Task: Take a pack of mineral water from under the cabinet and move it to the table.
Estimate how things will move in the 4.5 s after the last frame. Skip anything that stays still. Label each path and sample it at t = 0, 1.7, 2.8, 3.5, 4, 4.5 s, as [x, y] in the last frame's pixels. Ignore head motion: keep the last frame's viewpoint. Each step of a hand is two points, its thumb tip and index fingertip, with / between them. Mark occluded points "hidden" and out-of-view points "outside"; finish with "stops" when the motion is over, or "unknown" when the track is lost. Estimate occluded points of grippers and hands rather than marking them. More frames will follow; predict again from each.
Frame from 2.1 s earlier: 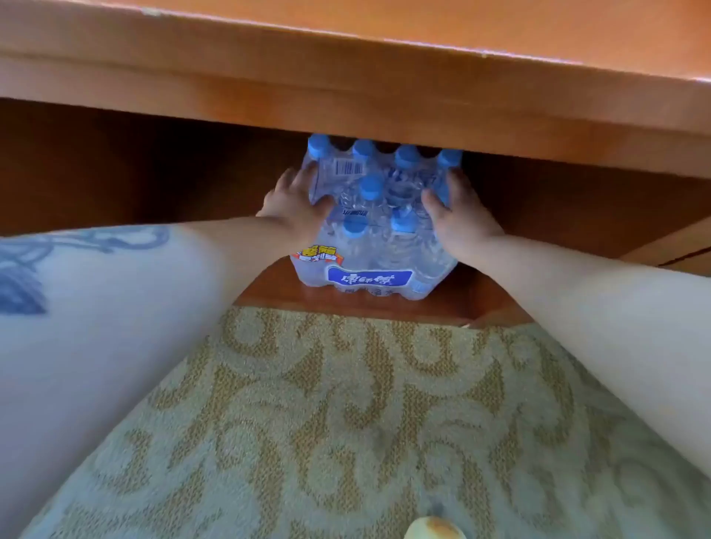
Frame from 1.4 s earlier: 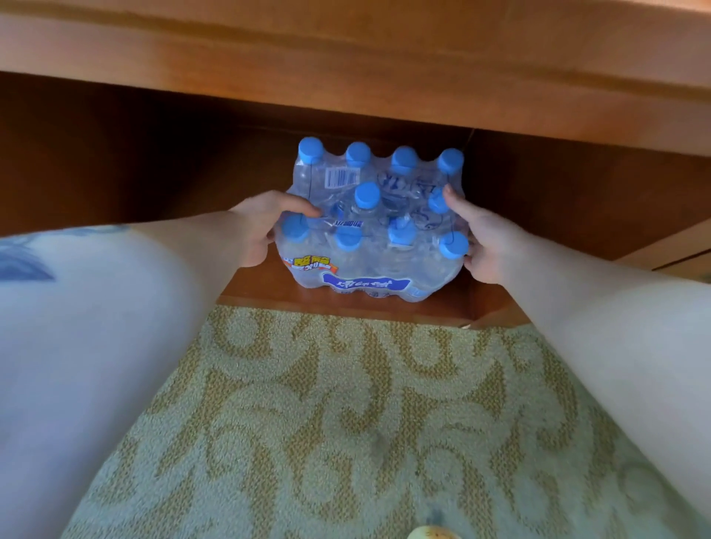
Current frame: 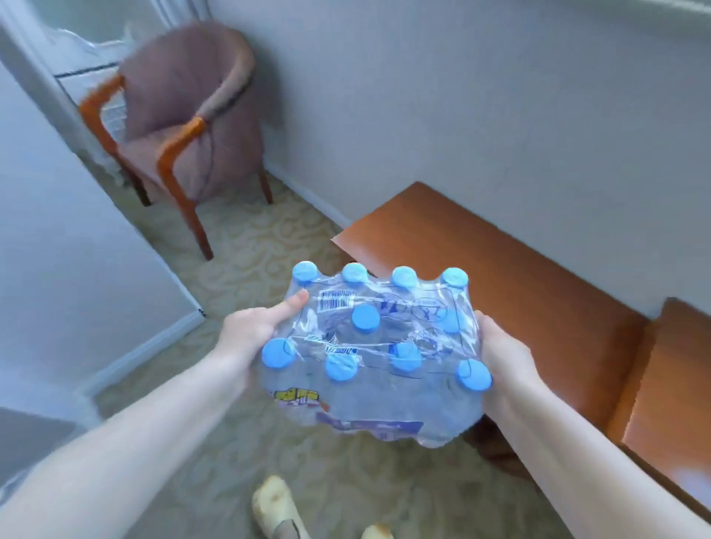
shrink-wrapped pack of water bottles: [375, 353] hidden hidden hidden hidden outside
clear water bottle with blue cap: [366, 331] hidden hidden hidden hidden outside
clear water bottle with blue cap: [402, 383] hidden hidden hidden hidden outside

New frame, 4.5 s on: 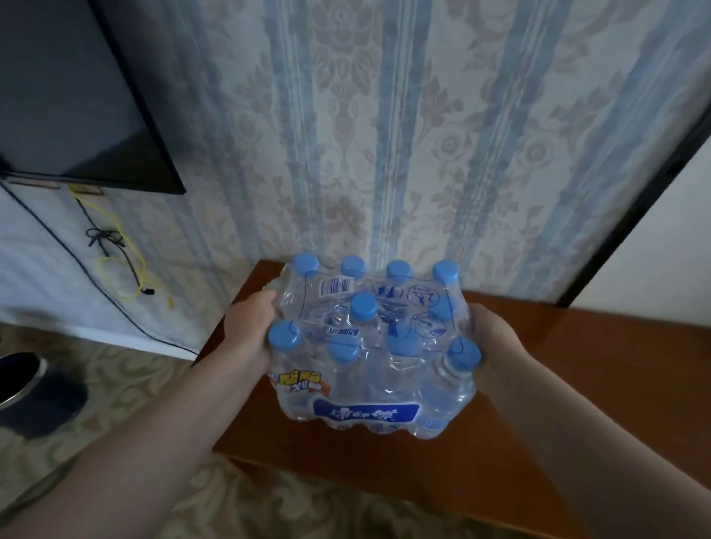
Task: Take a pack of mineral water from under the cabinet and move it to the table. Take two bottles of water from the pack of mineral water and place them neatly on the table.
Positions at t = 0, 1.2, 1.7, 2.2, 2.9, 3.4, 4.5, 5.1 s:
shrink-wrapped pack of water bottles: [372, 347] [361, 329] stops
clear water bottle with blue cap: [363, 320] [351, 303] [355, 307] [353, 294] [361, 241] [335, 238] [551, 336] [539, 354]
clear water bottle with blue cap: [400, 373] [378, 354] stops
left hand: [285, 296]/[288, 298] [296, 277]/[288, 298] [342, 299]/[354, 283] [351, 309]/[358, 267] [388, 269]/[382, 236] [361, 235]/[344, 218] [366, 317]/[381, 315] [369, 318]/[381, 316]
right hand: [457, 309]/[442, 314] [391, 265]/[385, 259] [340, 302]/[362, 293] [339, 269]/[370, 264] [341, 175]/[372, 182] [391, 306]/[396, 314] [532, 310]/[581, 308] [498, 277]/[505, 253]

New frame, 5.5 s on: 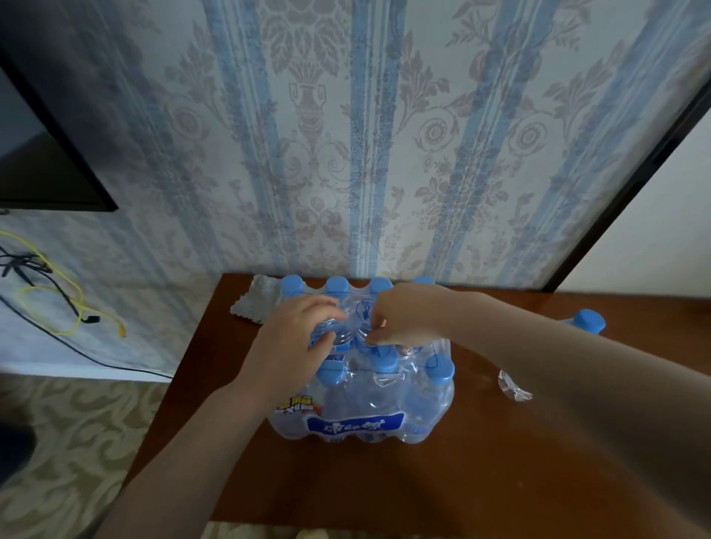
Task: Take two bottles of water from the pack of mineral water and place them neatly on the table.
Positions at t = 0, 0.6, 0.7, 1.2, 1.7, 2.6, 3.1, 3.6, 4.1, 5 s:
shrink-wrapped pack of water bottles: [361, 363] [361, 362] [361, 363] [358, 367] [325, 358] stops
clear water bottle with blue cap: [382, 388] [374, 372] [374, 373] [418, 255] [659, 341] [618, 381] [624, 378] [671, 332] [629, 280] [615, 267]
left hand: [332, 330]/[346, 314] [331, 329]/[346, 321] [331, 328]/[346, 325] [331, 328]/[343, 320] [482, 373]/[497, 368] [540, 417]/[538, 406] [564, 434]/[556, 415] [606, 423]/[582, 392] [597, 418]/[572, 382] [591, 420]/[570, 383]
right hand: [365, 335]/[392, 342] [346, 336]/[370, 319] [341, 339]/[367, 318] [432, 159]/[471, 169] [692, 232]/outside [624, 345]/[646, 336] [641, 364]/[643, 339] [684, 302]/[690, 288] [643, 247]/[657, 241] [642, 235]/[640, 224]

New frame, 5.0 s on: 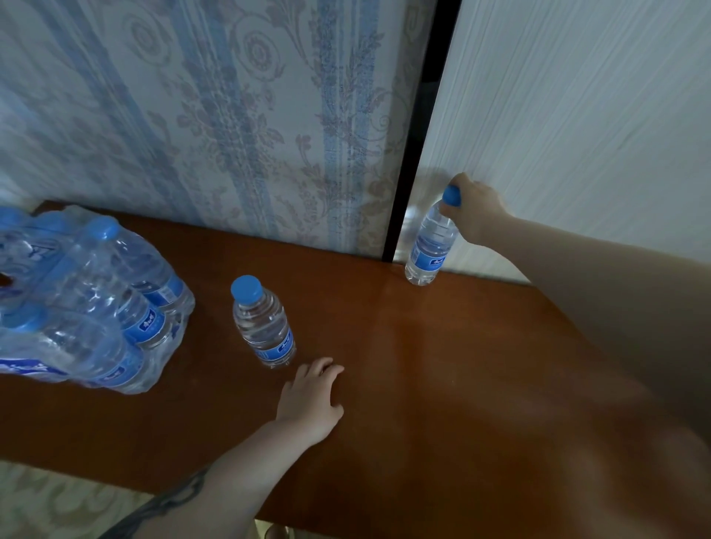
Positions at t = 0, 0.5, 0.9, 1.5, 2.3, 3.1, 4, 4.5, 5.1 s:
clear water bottle with blue cap: [264, 326] [264, 326] [292, 322] [465, 300] [489, 248] [486, 247] [484, 257] stops
left hand: [340, 399]/[343, 359] [324, 413]/[338, 377] [318, 429]/[338, 387] [354, 398]/[364, 370] [404, 395]/[397, 355] [398, 356]/[373, 316] stops
right hand: [442, 203]/[452, 190] [208, 287]/[224, 267] [286, 289]/[307, 269] [460, 263]/[481, 250] [500, 207]/[505, 189] [509, 211]/[499, 198] [464, 189]/[465, 164] [463, 203]/[455, 186] [456, 200]/[448, 184]

